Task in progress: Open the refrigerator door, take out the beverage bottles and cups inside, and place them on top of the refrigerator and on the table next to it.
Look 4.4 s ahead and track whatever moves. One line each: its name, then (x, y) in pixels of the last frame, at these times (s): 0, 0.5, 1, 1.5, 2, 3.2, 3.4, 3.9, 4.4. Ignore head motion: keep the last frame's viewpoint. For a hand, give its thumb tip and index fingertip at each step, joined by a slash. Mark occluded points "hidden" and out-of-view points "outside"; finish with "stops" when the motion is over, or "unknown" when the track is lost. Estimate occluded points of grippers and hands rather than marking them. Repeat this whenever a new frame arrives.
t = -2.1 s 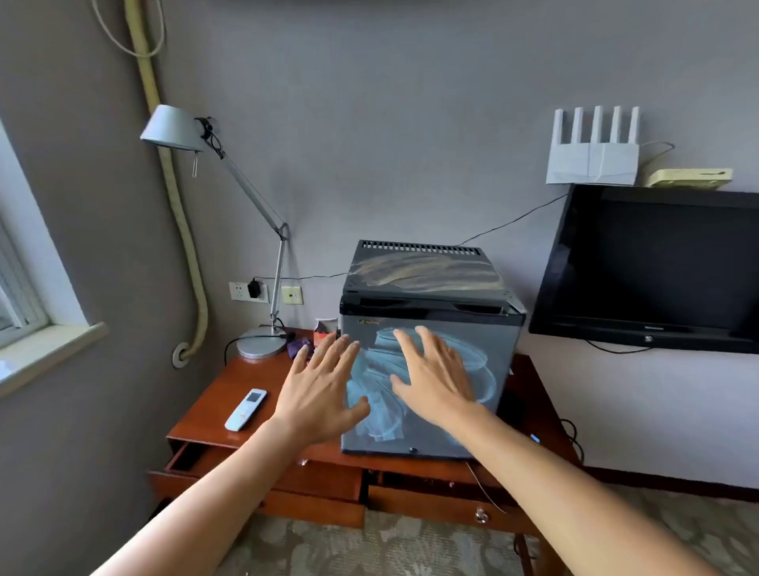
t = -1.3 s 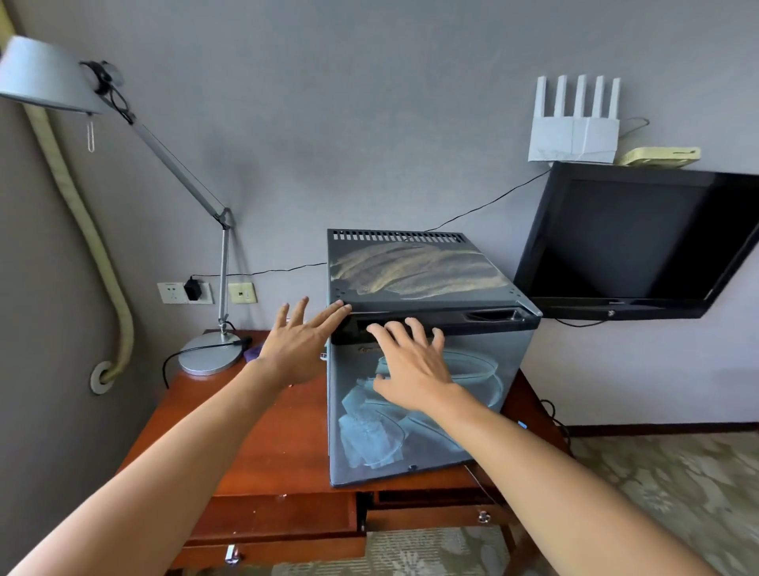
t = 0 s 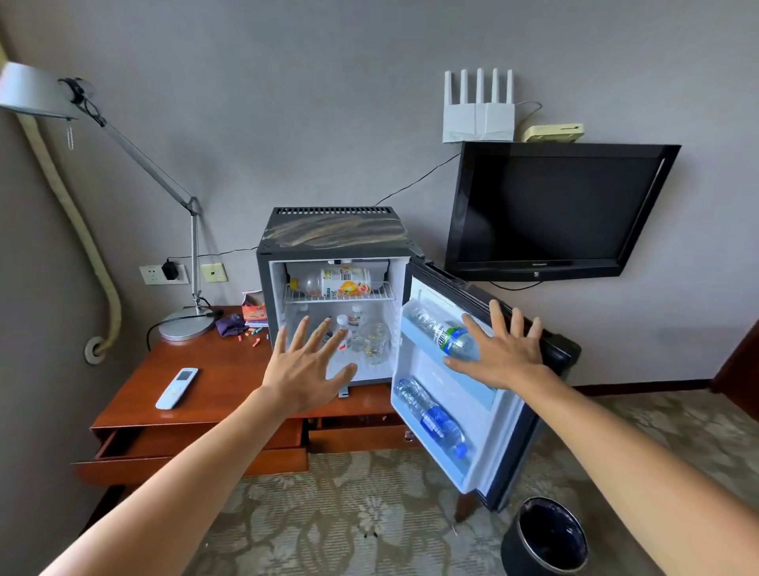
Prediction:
mini fridge door: (474, 382) (391, 310) stops
empty green-capped water bottle: (441, 331) (441, 331) (443, 327) (315, 223) (291, 185) (299, 184) stops
left hand: (354, 363)/(344, 323) (397, 357)/(383, 310) (401, 345)/(395, 291) (342, 276)/(327, 252) (293, 240)/(277, 217) (283, 237)/(270, 212) (284, 239)/(273, 214) (294, 265)/(285, 233) (321, 322)/(313, 295)
right hand: (444, 356)/(468, 310) (401, 367)/(412, 312) (450, 350)/(441, 314) (357, 247)/(348, 223) (291, 197)/(315, 196) (290, 194)/(312, 180) (290, 194)/(311, 182) (304, 235)/(308, 213) (335, 310)/(339, 288)

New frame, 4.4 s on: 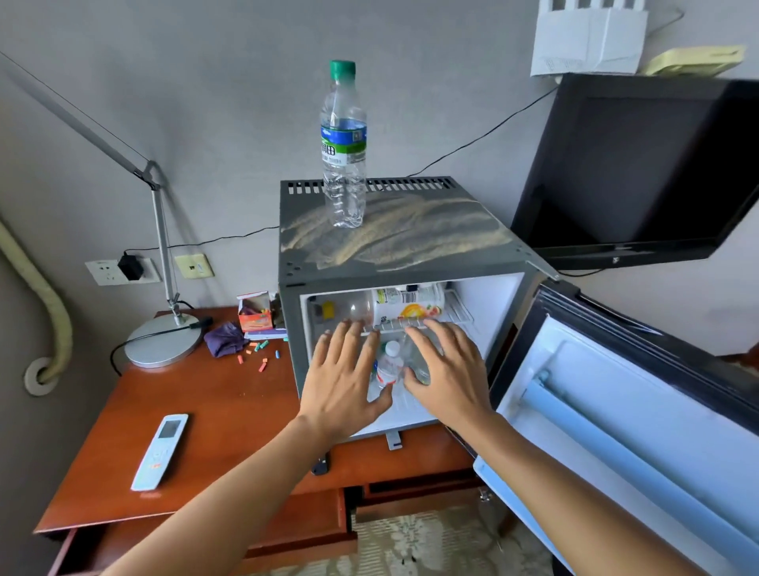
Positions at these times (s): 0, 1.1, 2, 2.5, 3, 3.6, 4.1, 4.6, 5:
Tropicana juice bottle with yellow cap: (385, 304) (387, 316) (428, 162) (414, 165) (407, 164) stops
red-labeled bottle with white cap: (389, 366) (389, 366) (389, 366) (389, 366) (389, 366) (389, 366) (389, 366) (399, 367) (398, 380)
left hand: (389, 386)/(368, 337) (372, 350)/(381, 320) (393, 293)/(354, 219) (375, 313)/(342, 247) (392, 408)/(367, 347) (397, 422)/(371, 374) (401, 386)/(379, 345) (410, 383)/(390, 352) (426, 392)/(389, 349)
right hand: (411, 365)/(413, 328) (400, 352)/(394, 304) (411, 166)/(455, 145) (404, 186)/(455, 155) (418, 369)/(430, 326) (406, 394)/(419, 358) (407, 376)/(422, 346) (421, 387)/(422, 366) (429, 391)/(432, 364)

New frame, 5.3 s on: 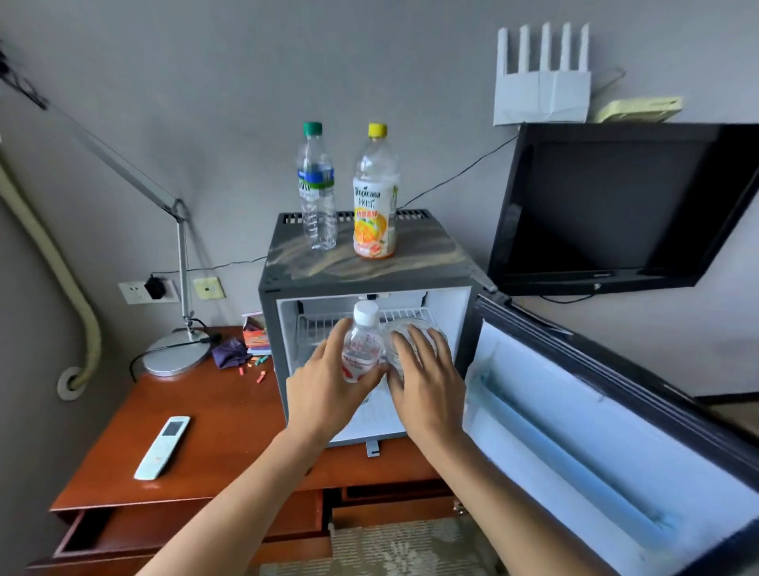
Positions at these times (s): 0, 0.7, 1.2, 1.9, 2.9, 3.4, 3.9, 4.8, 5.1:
red-labeled bottle with white cap: (361, 350) (288, 220) stops
clear plastic cup with cartoon print: (406, 344) (431, 211) (422, 223) stops
green-capped water bottle: (348, 379) (348, 379) (348, 379) (348, 379) (348, 379) (350, 383) (352, 394) (181, 320) (147, 365)
small clear bottle with white cap: (383, 363) (383, 363) (383, 363) (383, 363) (383, 363) (385, 360) (390, 380) (283, 326) (197, 380)
left hand: (386, 362)/(349, 316) (310, 213)/(267, 183) (309, 226)/(270, 199) (312, 246)/(257, 215) (370, 416)/(353, 375) (345, 400)/(348, 372) (346, 422)/(343, 382) (210, 352)/(171, 312) (171, 389)/(150, 362)
right hand: (396, 367)/(401, 336) (421, 212)/(433, 188) (412, 224)/(427, 202) (415, 226)/(438, 194) (378, 397)/(387, 365) (373, 371)/(375, 351) (379, 395)/(375, 369) (269, 342)/(261, 300) (187, 398)/(178, 362)

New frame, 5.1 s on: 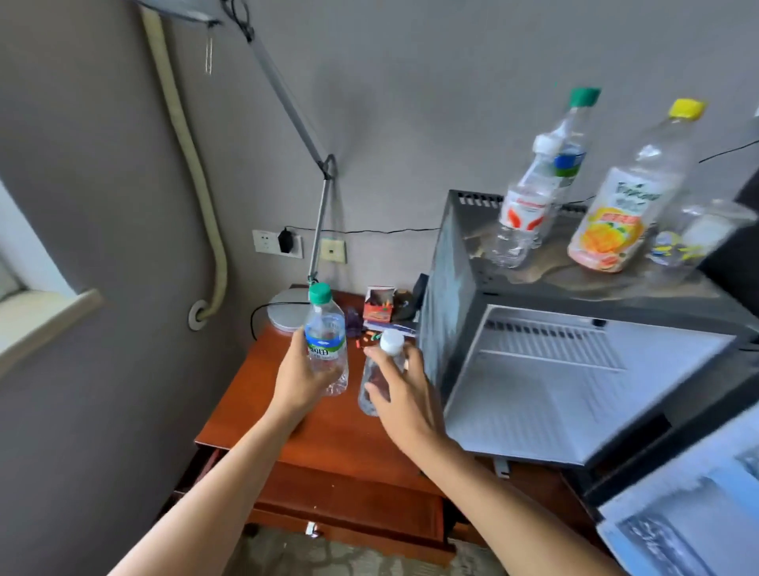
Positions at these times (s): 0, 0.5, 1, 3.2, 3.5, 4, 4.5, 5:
green-capped water bottle: (325, 341) (330, 336) (325, 356) stops
small clear bottle with white cap: (381, 373) (361, 366) (357, 379) stops
small clear bottle with white cap: hidden hidden hidden (466, 375) (497, 450) (373, 439) (332, 409) (329, 407)
left hand: (342, 371)/(325, 338) (339, 360)/(327, 328) (331, 379)/(319, 352) (487, 383)/(483, 371) (507, 466)/(515, 446) (373, 464)/(355, 409) (314, 431)/(300, 381) (430, 465)/(405, 403)
right hand: (366, 389)/(366, 350) (350, 375)/(348, 354) (337, 419)/(342, 375) (528, 440)/(535, 401) (501, 476)/(511, 436) (362, 451)/(376, 427) (315, 414)/(338, 387) (427, 455)/(449, 411)

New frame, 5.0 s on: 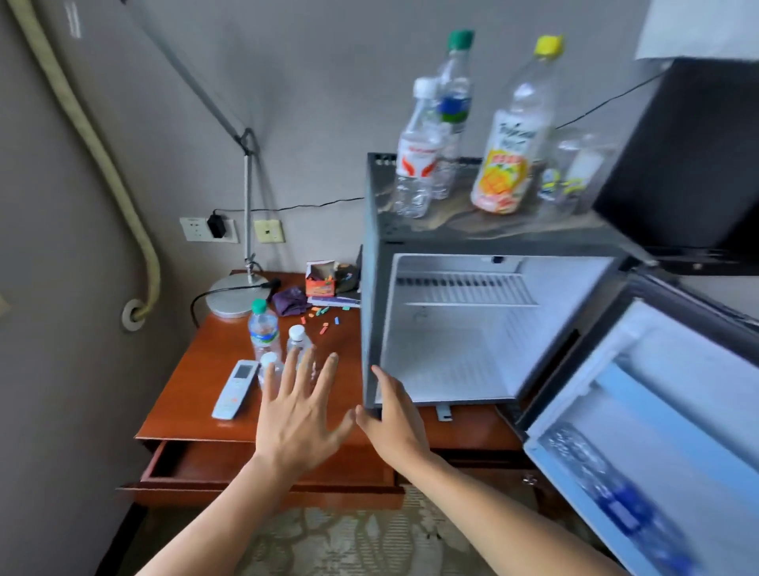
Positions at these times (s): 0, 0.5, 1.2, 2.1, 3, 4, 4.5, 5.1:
blue-capped water bottle with blue label: (617, 499) (617, 499) (617, 499) (598, 503) (317, 405) (178, 366) (186, 365) (186, 365)
left hand: (355, 410)/(331, 359) (555, 449)/(524, 371) (590, 523)/(622, 467) (545, 500)/(588, 468) (259, 463)/(234, 429) (100, 418)/(75, 387) (121, 405)/(98, 372) (392, 372)/(378, 316)
right hand: (356, 403)/(375, 362) (656, 409)/(656, 366) outside/(643, 518) (612, 569)/(643, 532) (308, 398)/(327, 379) (148, 354)/(161, 332) (151, 344)/(164, 315) (483, 356)/(502, 318)

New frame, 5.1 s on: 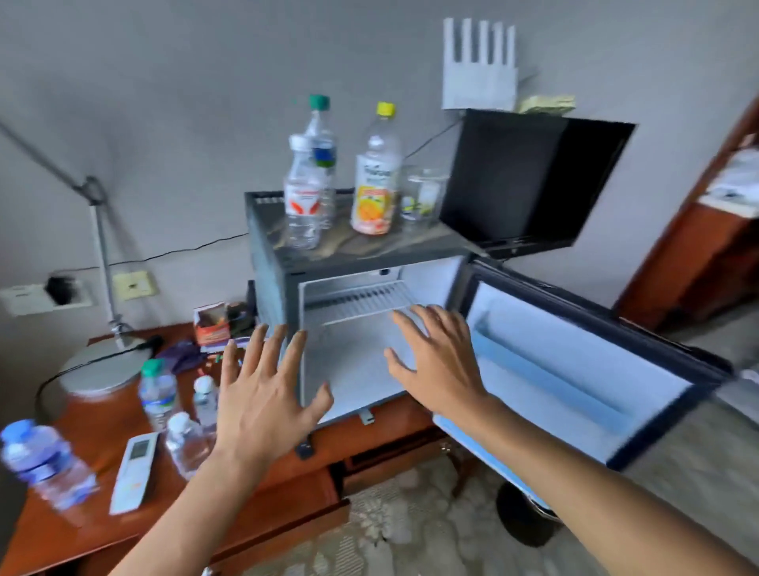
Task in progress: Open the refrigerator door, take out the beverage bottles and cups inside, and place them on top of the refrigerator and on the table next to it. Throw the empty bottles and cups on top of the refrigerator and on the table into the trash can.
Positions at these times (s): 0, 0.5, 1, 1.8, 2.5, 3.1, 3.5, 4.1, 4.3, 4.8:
mini fridge door: (575, 386) (602, 401) (606, 447) (448, 381) (396, 350) (387, 339) stops
clear plastic cup with cartoon print: (420, 198) (420, 198) (420, 198) (420, 198) (420, 198) (420, 198) (413, 199) (495, 228) (553, 287) (649, 389)
left hand: (324, 384)/(297, 340) (558, 411)/(514, 355) (643, 439)/(597, 370) (412, 363)/(371, 333) (347, 315)/(317, 284) (418, 245)/(384, 202) (425, 205)/(384, 159) (523, 248)/(482, 206) (582, 309)/(550, 261) (645, 398)/(615, 361)
right hand: (392, 349)/(398, 316) (593, 361)/(599, 310) (594, 378)/(589, 350) (408, 355)/(393, 314) (350, 313)/(347, 277) (433, 224)/(439, 192) (415, 197)/(420, 162) (510, 245)/(510, 217) (563, 300)/(569, 264) (648, 397)/(655, 365)

